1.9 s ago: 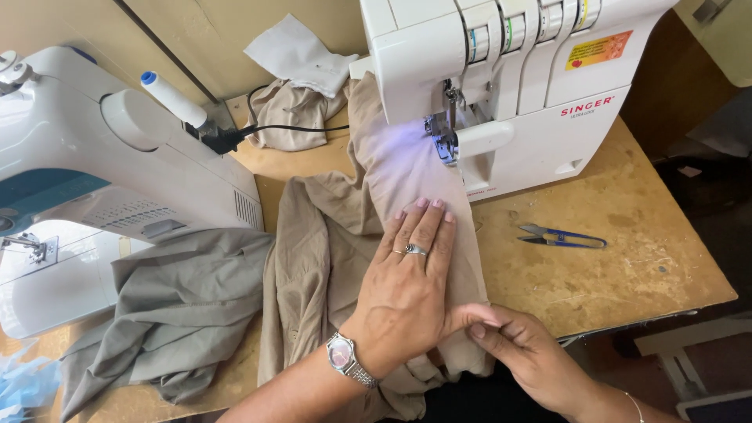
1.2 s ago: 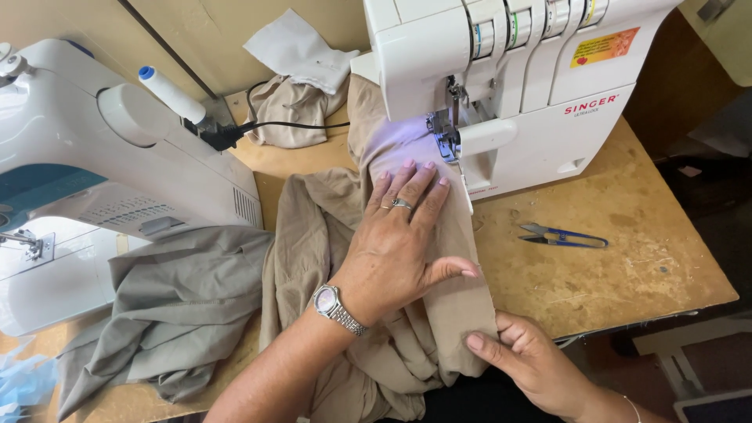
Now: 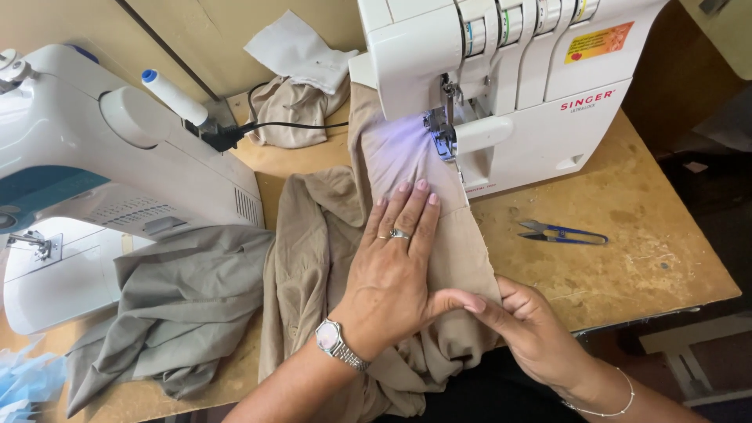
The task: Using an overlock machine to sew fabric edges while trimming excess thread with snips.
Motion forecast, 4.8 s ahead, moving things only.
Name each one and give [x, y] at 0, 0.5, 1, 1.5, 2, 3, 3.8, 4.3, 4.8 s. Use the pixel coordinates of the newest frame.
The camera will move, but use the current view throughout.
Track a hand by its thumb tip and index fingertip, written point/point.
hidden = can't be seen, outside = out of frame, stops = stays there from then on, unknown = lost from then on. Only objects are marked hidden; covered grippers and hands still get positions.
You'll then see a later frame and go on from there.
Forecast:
large beige fabric garment: [358, 253] [365, 258] [378, 267] [381, 266] [376, 258] [371, 287] [348, 256] stops
left hand: [481, 308]/[435, 195] [472, 274]/[430, 167] [463, 247]/[422, 149] [457, 223]/[419, 131] [369, 275]/[367, 285] [358, 195]/[349, 186] [474, 314]/[456, 205] [463, 281]/[451, 187] [458, 261]/[450, 172]
right hand: [474, 301]/[451, 298] [474, 287]/[453, 280] [466, 270]/[449, 263] [465, 250]/[445, 236] [460, 354]/[439, 351] [463, 354]/[437, 346] [467, 355]/[443, 342] [466, 358]/[446, 350] [466, 354]/[443, 338]

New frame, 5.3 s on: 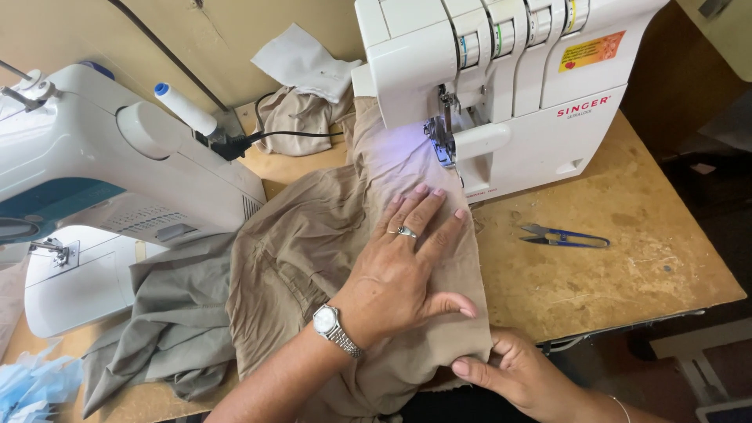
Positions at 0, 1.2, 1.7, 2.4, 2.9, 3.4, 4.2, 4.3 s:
large beige fabric garment: [353, 253] [350, 254] [346, 253] [354, 265] [359, 280] [351, 268] [356, 258] [356, 258]
left hand: [476, 316]/[461, 213] [478, 313]/[463, 209] [472, 283]/[456, 188] [347, 297]/[338, 304] [179, 134]/[202, 142] [485, 315]/[453, 222] [475, 303]/[465, 201] [475, 299]/[464, 199]
right hand: [457, 367]/[441, 359] [461, 341]/[440, 345] [464, 323]/[441, 323] [439, 340]/[424, 340] [502, 372]/[472, 334] [487, 414]/[461, 376] [479, 384]/[465, 386] [480, 381]/[464, 379]

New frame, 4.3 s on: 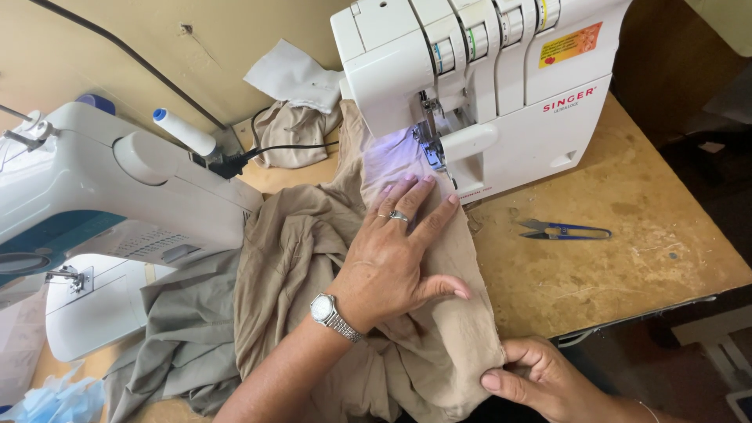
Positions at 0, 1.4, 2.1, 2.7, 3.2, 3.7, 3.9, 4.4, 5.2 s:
large beige fabric garment: [353, 264] [350, 263] [348, 263] [347, 258] [337, 258] [317, 260] [316, 262] [318, 260] [317, 253]
left hand: [469, 298]/[453, 199] [473, 296]/[452, 199] [484, 322]/[460, 219] [474, 284]/[455, 194] [442, 239]/[448, 214] [378, 179]/[378, 191] [396, 187]/[388, 187] [400, 186]/[383, 170] [402, 178]/[394, 180]
right hand: [485, 379]/[469, 378] [475, 385]/[461, 388] [475, 353]/[460, 359] [471, 327]/[467, 343] [461, 306]/[441, 297] [418, 183]/[423, 162] [419, 182]/[425, 171] [471, 147]/[479, 159] [522, 158]/[527, 168]

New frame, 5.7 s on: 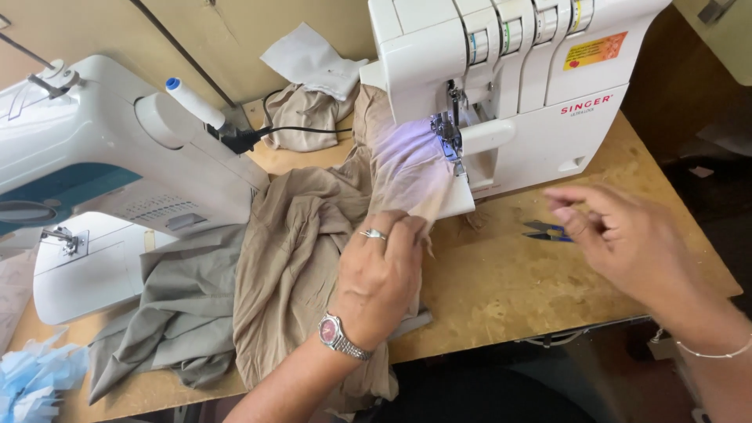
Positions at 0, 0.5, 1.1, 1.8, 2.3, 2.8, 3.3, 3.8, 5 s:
large beige fabric garment: [329, 241] [341, 244] [346, 243] [350, 237] [348, 234] [343, 239] [336, 267] [321, 263] [315, 257]
left hand: [415, 224]/[418, 227] [513, 274]/[484, 215] [485, 276]/[465, 189] [483, 292]/[467, 194] [473, 267]/[461, 176] [480, 305]/[450, 224] [184, 322]/[190, 327] [204, 270]/[220, 245] [387, 229]/[392, 204]
right hand: [558, 219]/[548, 198] [462, 298]/[463, 297] [475, 323]/[454, 310] [478, 352]/[497, 371] [478, 319]/[482, 340] [476, 297]/[479, 311] [491, 317]/[483, 314] [429, 272]/[431, 234] [466, 267]/[467, 235]

